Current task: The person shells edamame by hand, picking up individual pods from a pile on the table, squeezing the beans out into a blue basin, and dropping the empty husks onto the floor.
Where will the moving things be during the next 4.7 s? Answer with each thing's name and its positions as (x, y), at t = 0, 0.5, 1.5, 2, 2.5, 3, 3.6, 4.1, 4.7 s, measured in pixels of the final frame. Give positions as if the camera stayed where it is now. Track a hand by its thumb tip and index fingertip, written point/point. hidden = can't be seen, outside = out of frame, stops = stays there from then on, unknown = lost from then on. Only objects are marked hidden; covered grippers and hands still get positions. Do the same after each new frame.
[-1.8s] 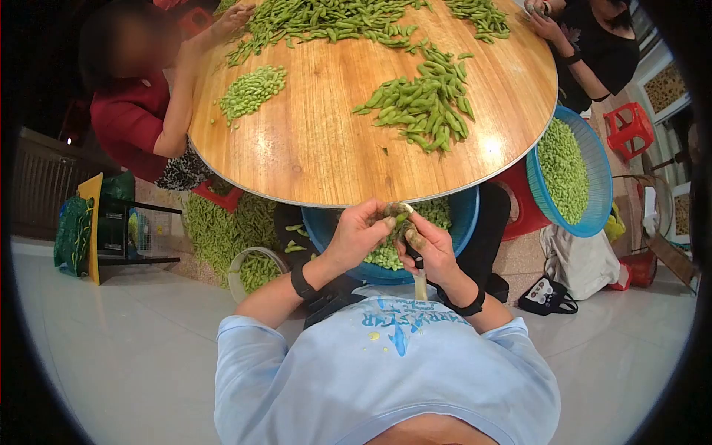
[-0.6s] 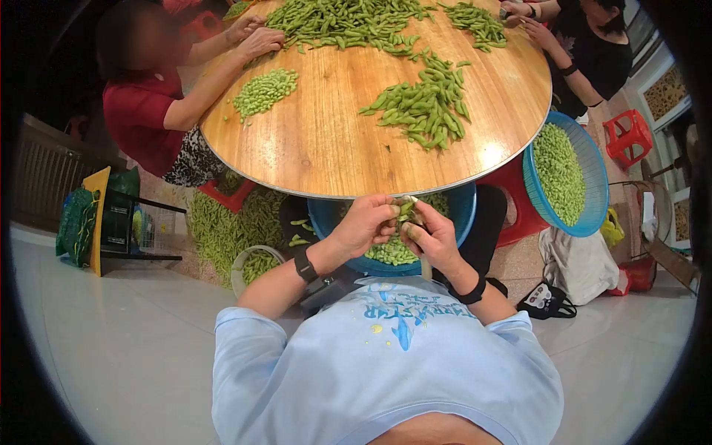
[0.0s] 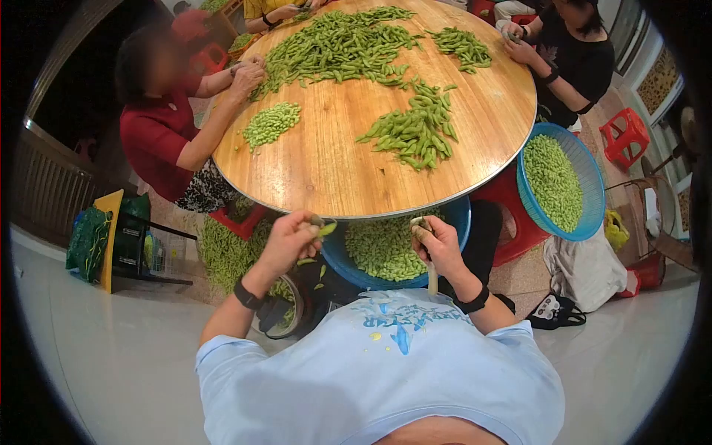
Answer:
small knife with a pale handle: (431, 265) (432, 270) (434, 261) (428, 264) (422, 263) (408, 251) (404, 258) (412, 264) (404, 264)
green edamame pod: hidden hidden hidden hidden (380, 177) (386, 182) (390, 203) (392, 212) (389, 205)
left hand: (319, 229)/(324, 225) (293, 235)/(295, 232) (325, 210)/(320, 204) (418, 167)/(416, 160) (367, 178)/(368, 169) (377, 191)/(374, 182) (386, 213)/(388, 208) (383, 217)/(387, 212) (381, 221)/(382, 213)
right hand: (417, 229)/(414, 232) (423, 228)/(419, 230) (434, 218)/(422, 215) (424, 226)/(413, 222) (418, 224)/(407, 222) (404, 209)/(394, 199) (400, 214)/(386, 203) (403, 218)/(390, 214) (397, 214)/(387, 213)

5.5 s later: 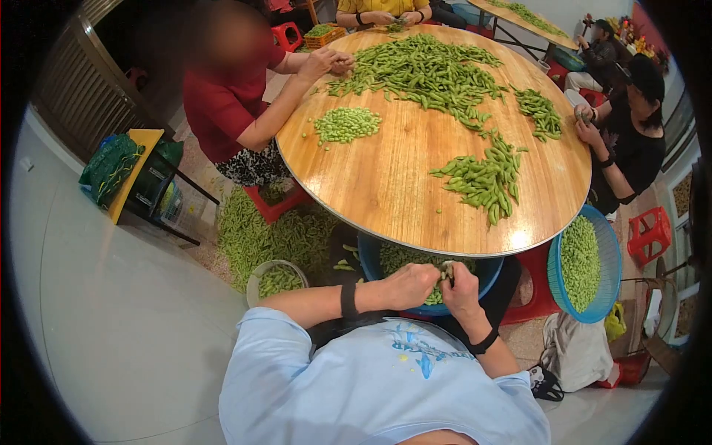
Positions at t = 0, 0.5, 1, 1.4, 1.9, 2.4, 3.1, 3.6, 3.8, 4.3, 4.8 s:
small knife with a pale handle: (449, 278) (460, 299) (468, 314) (479, 320) (490, 317) (480, 314) (461, 309) (448, 307) (450, 307) (451, 301) (459, 289)
green edamame pod: hidden hidden hidden hidden hidden hidden (468, 256) (455, 261) (454, 262) (451, 257) (448, 259)
blue basin of shelled beans: (428, 269) (428, 269) (429, 269) (428, 276) (422, 283) stops
left hand: (429, 283)/(430, 282) (334, 258)/(338, 250) (375, 296)/(384, 292) (380, 310)/(386, 307) (420, 302)/(428, 298) (499, 201)/(503, 200) (460, 254)/(457, 253) (450, 258)/(456, 255) (449, 257)/(457, 254) (446, 251)/(449, 255) (442, 253)/(444, 257)
right hand: (447, 278)/(448, 267) (419, 307)/(429, 291) (434, 311)/(435, 305) (443, 324)/(441, 318) (443, 336)/(441, 323) (448, 292)/(447, 284) (475, 269)/(471, 252) (457, 270)/(451, 254) (458, 270)/(450, 253) (453, 266)/(446, 252) (455, 262)/(454, 258)

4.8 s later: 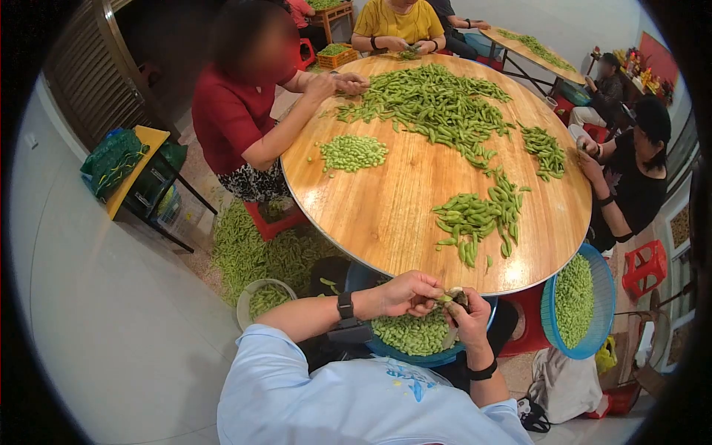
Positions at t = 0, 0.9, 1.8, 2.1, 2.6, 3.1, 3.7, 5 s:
small knife with a pale handle: (453, 328) (455, 326) (453, 309) (453, 306) (458, 319) (450, 321) (449, 322) (475, 299)
green edamame pod: (445, 298) (448, 294) (447, 296) (447, 292) (443, 316) (433, 316) (397, 294) hidden
left hand: (439, 292)/(441, 297) (443, 297)/(441, 294) (439, 298)/(437, 295) (439, 292)/(440, 289) (434, 318)/(440, 308) (428, 321)/(431, 311) (393, 295)/(394, 288) (377, 233)/(377, 229)
right hand: (451, 302)/(450, 297) (449, 302)/(451, 296) (446, 302)/(451, 298) (448, 297)/(451, 293) (450, 317)/(452, 308) (440, 322)/(441, 313) (438, 322)/(436, 316) (474, 275)/(474, 269)

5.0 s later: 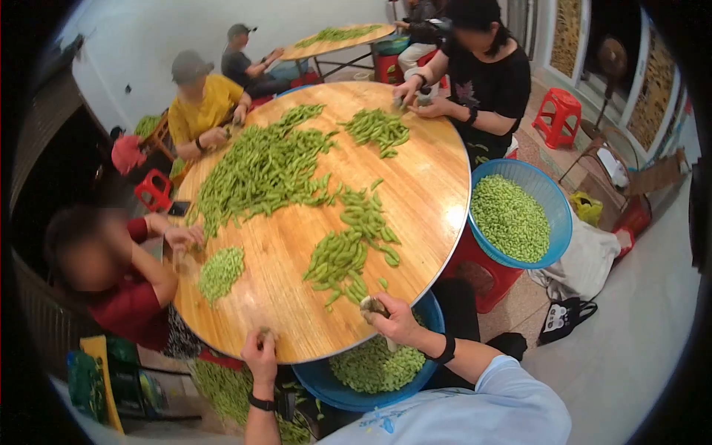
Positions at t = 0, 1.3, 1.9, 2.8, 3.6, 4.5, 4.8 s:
left hand: (272, 335)/(270, 331) (265, 336)/(261, 329) (195, 319)/(185, 312) (211, 321)/(208, 318) (210, 320)/(207, 317) (231, 313)/(232, 308) (304, 268)/(301, 263)

